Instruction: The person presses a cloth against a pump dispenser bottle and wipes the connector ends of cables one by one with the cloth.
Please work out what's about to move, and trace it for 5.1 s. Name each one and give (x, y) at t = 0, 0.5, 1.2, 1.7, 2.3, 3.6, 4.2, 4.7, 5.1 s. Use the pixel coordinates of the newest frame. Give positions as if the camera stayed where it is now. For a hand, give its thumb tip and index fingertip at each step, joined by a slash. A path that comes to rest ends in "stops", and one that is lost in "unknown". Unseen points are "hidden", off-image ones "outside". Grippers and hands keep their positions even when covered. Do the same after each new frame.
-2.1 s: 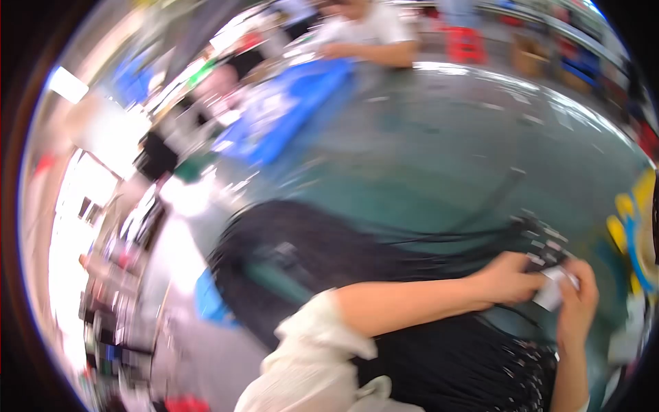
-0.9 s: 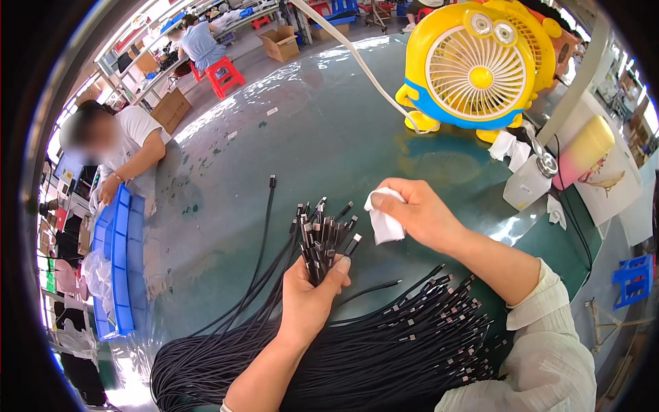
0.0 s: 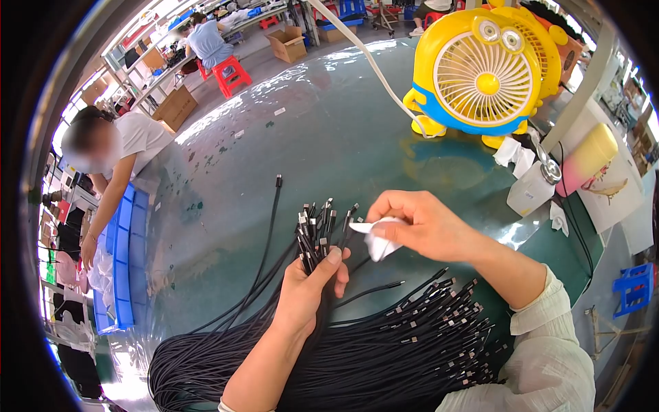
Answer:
white wiping cloth: (381, 238) (373, 255) (388, 232) (359, 286) (366, 241) (378, 218) (390, 204) (374, 238) (370, 236)
bunch of black cables: (315, 257) (331, 266) (326, 253) (319, 250) (316, 254) (324, 261) (318, 261) (337, 265) (323, 262)
left hand: (338, 250)/(345, 255) (355, 268)/(357, 280) (346, 256)/(351, 245) (337, 247)/(341, 240) (339, 252)/(339, 251) (354, 261)/(354, 266) (344, 254)/(348, 252) (358, 265)/(364, 272) (337, 253)/(349, 271)
right hand: (376, 231)/(376, 226) (368, 250)/(370, 248) (382, 213)/(393, 223) (362, 293)/(363, 285) (373, 228)/(361, 210) (374, 223)/(376, 227) (385, 207)/(393, 208) (366, 250)/(365, 245) (366, 241)/(354, 231)

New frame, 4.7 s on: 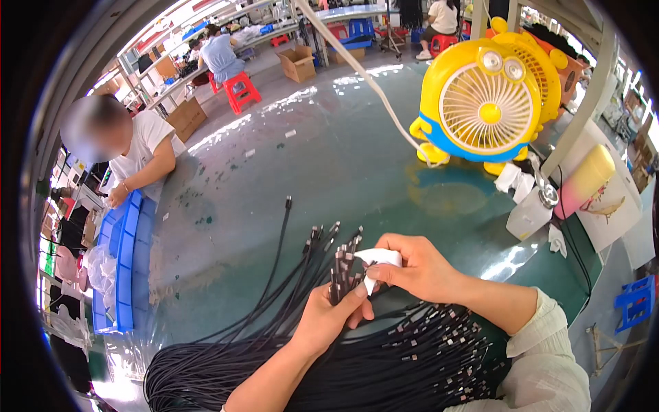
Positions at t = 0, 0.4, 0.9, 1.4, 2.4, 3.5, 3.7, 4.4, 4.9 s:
white wiping cloth: (379, 261) (376, 259) (389, 235) (373, 276) (371, 272) (371, 262) (371, 260) (356, 301) (363, 346)
bunch of black cables: (343, 285) (331, 281) (317, 272) (345, 288) (331, 279) (349, 287) (327, 265) (328, 267) (342, 277)
left hand: (364, 286)/(369, 292) (344, 274)/(355, 291) (342, 271)/(348, 268) (365, 295)/(361, 291) (347, 279)/(349, 288) (361, 296)/(353, 294) (340, 274)/(339, 273) (341, 275)/(344, 271) (354, 284)/(346, 294)
right hand: (371, 272)/(370, 267) (372, 263)/(361, 254) (385, 231)/(389, 235) (368, 279)/(368, 279) (370, 275)/(362, 270) (368, 276)/(368, 277) (375, 265)/(379, 265) (367, 305)/(363, 296) (371, 352)/(368, 343)

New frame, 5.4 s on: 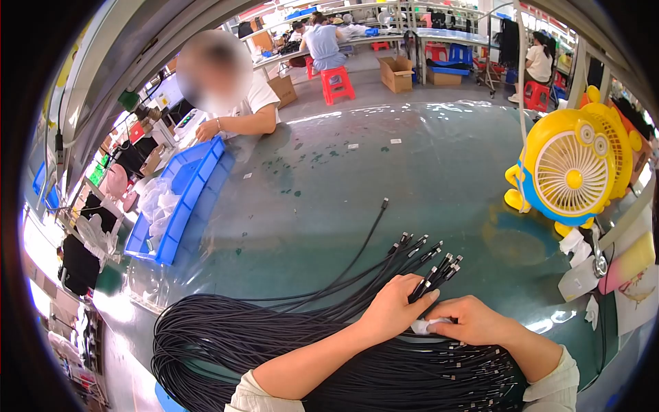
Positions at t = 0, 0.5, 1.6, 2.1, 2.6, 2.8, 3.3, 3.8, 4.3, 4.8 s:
white wiping cloth: (423, 327) (480, 246) (460, 272) (456, 282) (459, 274) (462, 268) (472, 260) (455, 284) (459, 281) (460, 275)
bunch of black cables: (425, 288) (437, 293) (429, 276) (432, 282) (433, 281) (422, 271) (422, 270) (432, 286) stops
left hand: (434, 292)/(425, 289) (446, 304)/(441, 312) (445, 282)/(438, 282) (443, 290)/(440, 286) (450, 284)/(450, 293) (439, 273)/(442, 279) (438, 273)/(433, 278) (445, 291)/(444, 288) (445, 280)/(444, 291) (449, 286)/(445, 292)
right hand: (434, 329)/(427, 322) (485, 242)/(475, 241) (455, 277)/(460, 267) (452, 282)/(455, 279) (461, 278)/(466, 286) (465, 269)/(469, 279) (474, 254)/(471, 254) (456, 282)/(458, 276) (466, 271)/(470, 279) (457, 284)/(459, 268)

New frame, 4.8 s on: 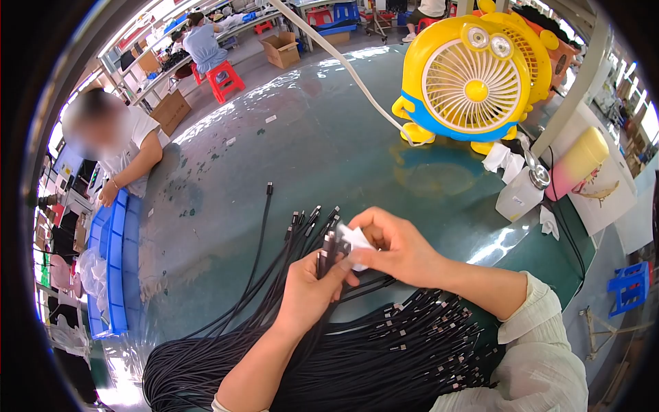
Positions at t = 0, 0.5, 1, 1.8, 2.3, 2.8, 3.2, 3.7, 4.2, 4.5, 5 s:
white wiping cloth: (355, 243) (363, 251) (363, 227) (361, 241) (354, 254) (364, 237) (349, 277) (353, 271) (362, 248) (362, 242) (364, 235)
bunch of black cables: (328, 260) (329, 263) (315, 258) (311, 254) (328, 270) (306, 256) (308, 253) (315, 249) (331, 268) (327, 260) (332, 268)
left hand: (349, 258)/(350, 265) (344, 256)/(356, 272) (333, 251)/(344, 260) (326, 248)/(339, 260) (350, 268)/(348, 276) (325, 250)/(336, 259) (323, 249)/(312, 258) (324, 248)/(332, 252) (350, 266)/(350, 272) (337, 252)/(349, 265) (349, 264)/(347, 276)
right hand: (353, 254)/(353, 235) (356, 241)/(363, 254) (363, 230)/(355, 226) (360, 236)/(366, 242) (355, 259)/(350, 246) (362, 229)/(365, 235) (351, 283)/(353, 272) (352, 275)/(357, 272) (352, 255)/(356, 255) (356, 246)/(361, 253) (356, 243)/(358, 246)

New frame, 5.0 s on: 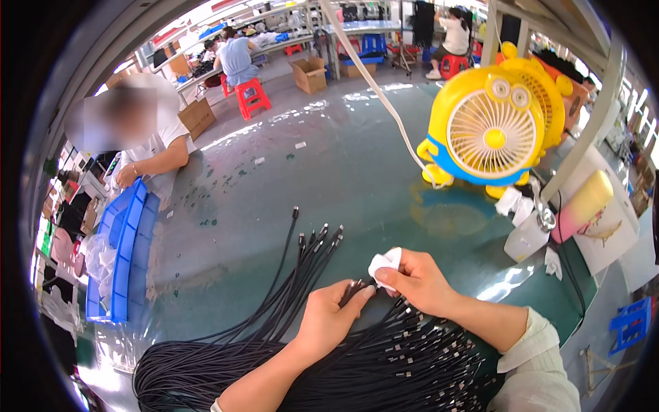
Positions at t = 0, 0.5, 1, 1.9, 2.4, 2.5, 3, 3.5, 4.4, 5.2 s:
white wiping cloth: (385, 266) (389, 266) (390, 256) (376, 281) (381, 264) (371, 278) (382, 287) (389, 261) (382, 300) (399, 241)
bunch of black cables: (352, 293) (351, 290) (344, 289) (358, 294) (356, 289) (356, 294) (361, 299) (370, 297) hidden hidden
small bunch of black cables: (310, 261) (310, 261) (310, 261) (310, 261) (310, 261) (310, 261) (310, 261) (310, 261) (331, 269) (337, 268)
left hand: (369, 290)/(365, 301) (363, 283)/(370, 302) (350, 297)/(345, 312) (365, 305)/(371, 319) (350, 299)/(348, 308) (358, 305)/(348, 309) (366, 309)/(356, 309) (372, 309)/(364, 306) (317, 289)/(308, 275) (356, 280)/(355, 281)
right hand: (378, 272)/(379, 275) (381, 272)/(384, 272) (385, 258)/(389, 259) (375, 282)/(372, 288) (373, 272)/(376, 271) (366, 288)/(368, 282) (370, 301)/(368, 294) (377, 269)/(376, 273) (379, 275)/(374, 276) (412, 228)/(404, 220)

